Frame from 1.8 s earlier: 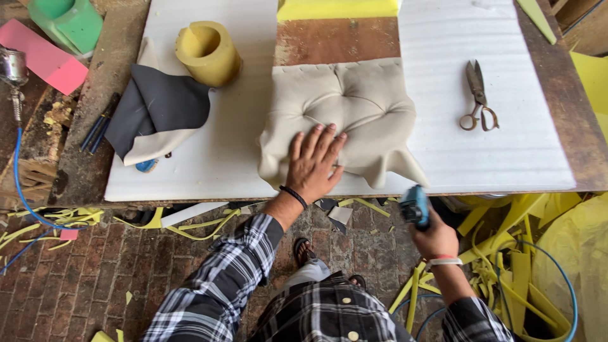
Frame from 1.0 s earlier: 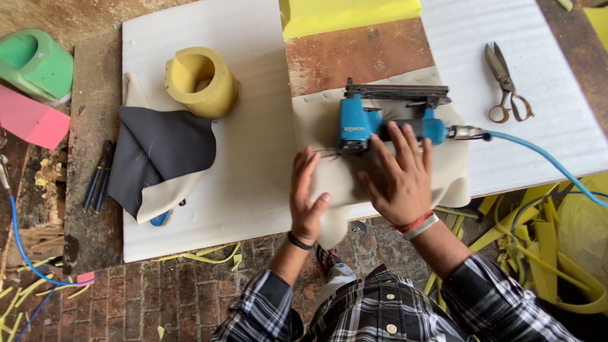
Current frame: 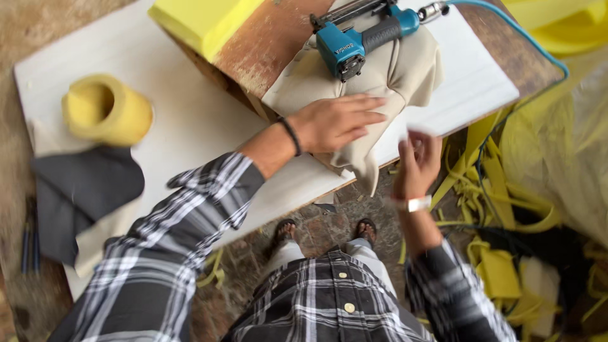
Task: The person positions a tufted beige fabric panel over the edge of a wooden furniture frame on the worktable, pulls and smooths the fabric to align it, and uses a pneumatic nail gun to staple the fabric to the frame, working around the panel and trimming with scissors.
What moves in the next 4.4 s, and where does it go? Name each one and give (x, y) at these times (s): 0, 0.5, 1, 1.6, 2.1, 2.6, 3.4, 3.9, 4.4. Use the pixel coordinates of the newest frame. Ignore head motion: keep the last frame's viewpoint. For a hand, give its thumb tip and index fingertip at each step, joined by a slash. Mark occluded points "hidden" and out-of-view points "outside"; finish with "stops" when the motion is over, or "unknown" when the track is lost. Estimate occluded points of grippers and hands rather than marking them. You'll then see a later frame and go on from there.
blue pneumatic staple gun: (361, 40) (361, 40) (361, 40) (361, 40) (361, 40) (367, 40) (333, 247) (337, 224) (322, 214)
tufted beige fabric panel: (366, 90) (359, 110) (360, 109) (361, 108) (363, 95) (354, 94) (360, 98) stops
left hand: (366, 133)/(383, 114) (390, 148)/(414, 122) (392, 147)/(416, 122) (362, 190)/(402, 160) (357, 184)/(387, 161) (361, 179)/(386, 158) (359, 188)/(374, 180) (361, 186)/(373, 182) (361, 183)/(373, 181)
right hand: (403, 143)/(409, 133) (358, 203)/(346, 197) (363, 184)/(355, 195) (355, 188)/(355, 186) (383, 204)/(378, 206) (373, 71)/(360, 17) (329, 267)/(343, 232) (332, 238)/(348, 213) (317, 229)/(332, 204)

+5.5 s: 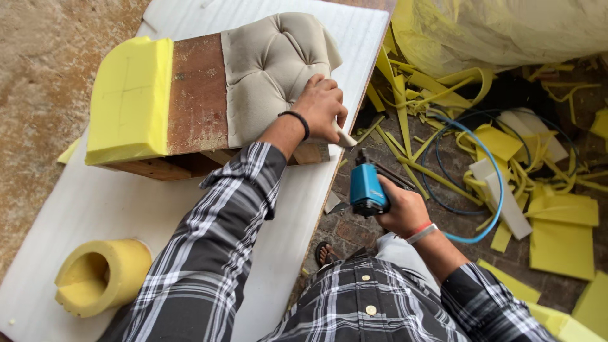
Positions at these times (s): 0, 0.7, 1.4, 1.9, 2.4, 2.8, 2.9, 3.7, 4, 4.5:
blue pneumatic staple gun: (371, 186) (369, 101) (317, 103) (345, 162) (337, 164) (359, 166) (371, 158) (350, 147) (344, 151) (349, 157)
tufted beige fabric panel: (280, 78) (268, 80) (265, 72) (274, 78) (278, 76) (273, 75) (269, 78) (269, 75) (270, 74) (276, 73)
left hand: (332, 138)/(335, 130) (328, 136)/(321, 145) (300, 141)/(298, 148) (308, 138)/(292, 143) (305, 141)/(297, 141) (315, 146)/(302, 144) (337, 147)/(316, 140) (298, 131)/(298, 132) (297, 131)/(302, 131) (314, 130)/(310, 131)
right hand: (377, 207)/(374, 174) (372, 126)/(367, 108) (328, 128)/(312, 92) (358, 176)/(337, 152) (351, 177)/(338, 154) (374, 181)/(356, 154) (389, 178)/(371, 148) (369, 160)/(340, 134) (362, 166)/(337, 138) (366, 172)/(350, 147)

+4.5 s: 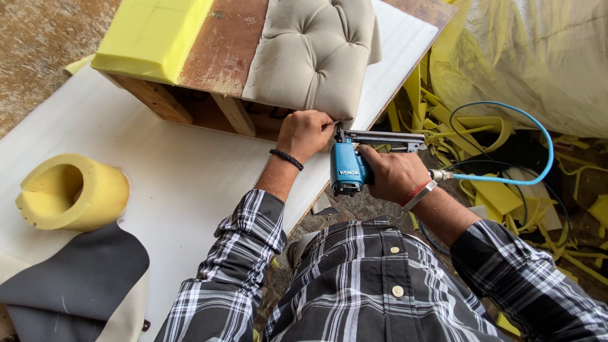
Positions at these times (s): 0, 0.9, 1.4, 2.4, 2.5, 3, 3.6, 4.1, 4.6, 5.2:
blue pneumatic staple gun: (359, 161) (350, 160) (387, 157) (344, 124) (345, 128) (336, 144) (355, 118) (374, 120) (392, 130) (365, 151)
tufted beige fabric panel: (313, 53) (314, 55) (314, 62) (299, 50) (300, 50) (304, 55) (297, 51) (297, 50) (297, 50) (275, 77)
left hand: (333, 122)/(328, 123) (316, 113)/(307, 116) (331, 122)/(320, 95) (311, 102)/(314, 61) (310, 103)/(313, 62) (307, 122)/(314, 70) (319, 103)/(295, 46) (322, 101)/(300, 46) (320, 113)/(310, 56) (282, 137)/(263, 76)
right hand: (372, 180)/(364, 150) (362, 177)/(358, 150) (382, 176)/(385, 171) (340, 134)/(334, 125) (341, 140)/(333, 131) (336, 157)/(328, 151) (349, 127)/(341, 121) (372, 129)/(358, 125) (389, 139)/(371, 135) (364, 162)/(348, 156)

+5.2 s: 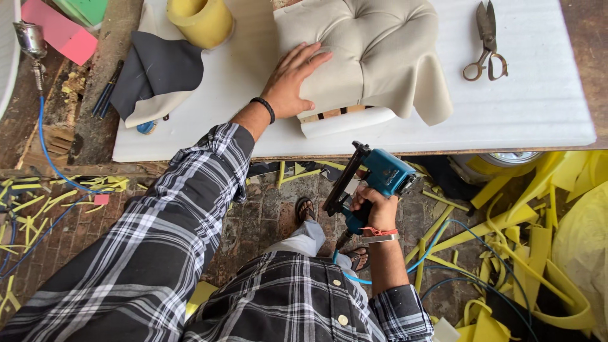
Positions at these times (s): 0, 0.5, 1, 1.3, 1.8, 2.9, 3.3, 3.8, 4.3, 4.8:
blue pneumatic staple gun: (374, 182) (357, 169) (304, 63) (253, 22) (256, 55) (208, 68) (197, 62) (199, 75) (208, 89) (268, 142)
dark gray and beige fabric scrap: (157, 74) (157, 74) (157, 74) (157, 74) (157, 74) (164, 70) (129, 4) (155, 36) stops
silver strip of staples: hidden hidden hidden hidden hidden hidden hidden (159, 110) (171, 71) (242, 106)
left hand: (319, 106)/(341, 44) (312, 106)/(330, 48) (262, 83)/(253, 41) (198, 64)/(203, 62) (211, 43)/(212, 35) (154, 116)/(157, 121) outside (161, 113)/(158, 111) (170, 68)/(178, 62) (239, 115)/(242, 106)
right hand: (362, 188)/(359, 173) (345, 177)/(341, 160) (294, 81)/(285, 63) (241, 32)/(241, 16) (244, 63)/(251, 55) (200, 79)/(203, 70) (186, 75)/(195, 61) (185, 84)/(200, 73) (198, 98)/(208, 83) (253, 154)/(264, 131)

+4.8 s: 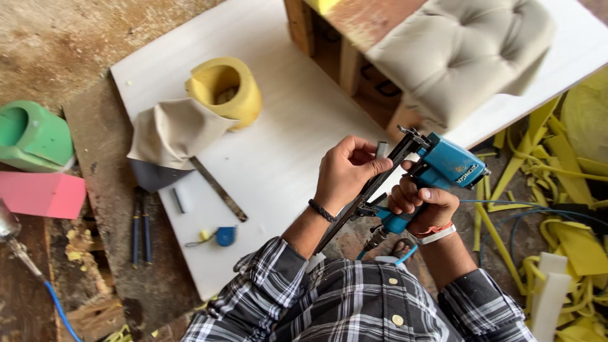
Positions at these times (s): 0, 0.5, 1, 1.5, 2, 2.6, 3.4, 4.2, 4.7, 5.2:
blue pneumatic staple gun: (430, 173) (544, 164) (471, 152) (445, 143) (473, 165) (432, 165) (449, 162) (541, 121) (517, 68) (525, 38)
tufted beige fabric panel: (461, 52) (461, 52) (461, 52) (461, 52) (461, 52) (468, 56) (464, 57) (468, 47) (461, 31) (437, 35)
left hand: (388, 161)/(376, 152) (448, 185)/(449, 183) (414, 160)/(432, 181) (388, 152)/(413, 152) (423, 131)/(424, 101) (417, 127)/(454, 78) (439, 110)/(440, 61) (464, 109)/(449, 65) (479, 58)/(474, 55) (451, 43)/(440, 47)
right hand: (427, 192)/(407, 166) (536, 178)/(515, 152) (472, 167)/(443, 149) (447, 158)/(416, 144) (464, 184)/(449, 161) (422, 173)/(411, 158) (436, 170)/(428, 156) (519, 129)/(521, 129) (513, 89)/(513, 58) (479, 17)/(471, 12)

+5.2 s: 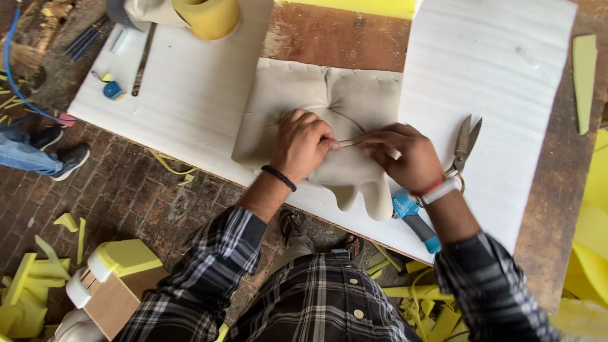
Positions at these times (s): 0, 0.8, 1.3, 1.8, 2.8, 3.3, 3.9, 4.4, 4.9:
left hand: (340, 147)/(328, 141) (340, 150)/(333, 147) (339, 140)/(335, 143) (338, 140)/(335, 144) (341, 142)/(339, 145) (356, 156)/(342, 150) (354, 141)/(345, 143) (355, 145)/(349, 141) (352, 128)/(344, 130)
right hand: (375, 152)/(371, 142) (353, 133)/(358, 130) (361, 140)/(356, 132) (359, 148)/(354, 137) (359, 149)/(355, 140) (360, 141)/(361, 137) (362, 149)/(356, 140) (373, 148)/(370, 140) (357, 144)/(354, 129)

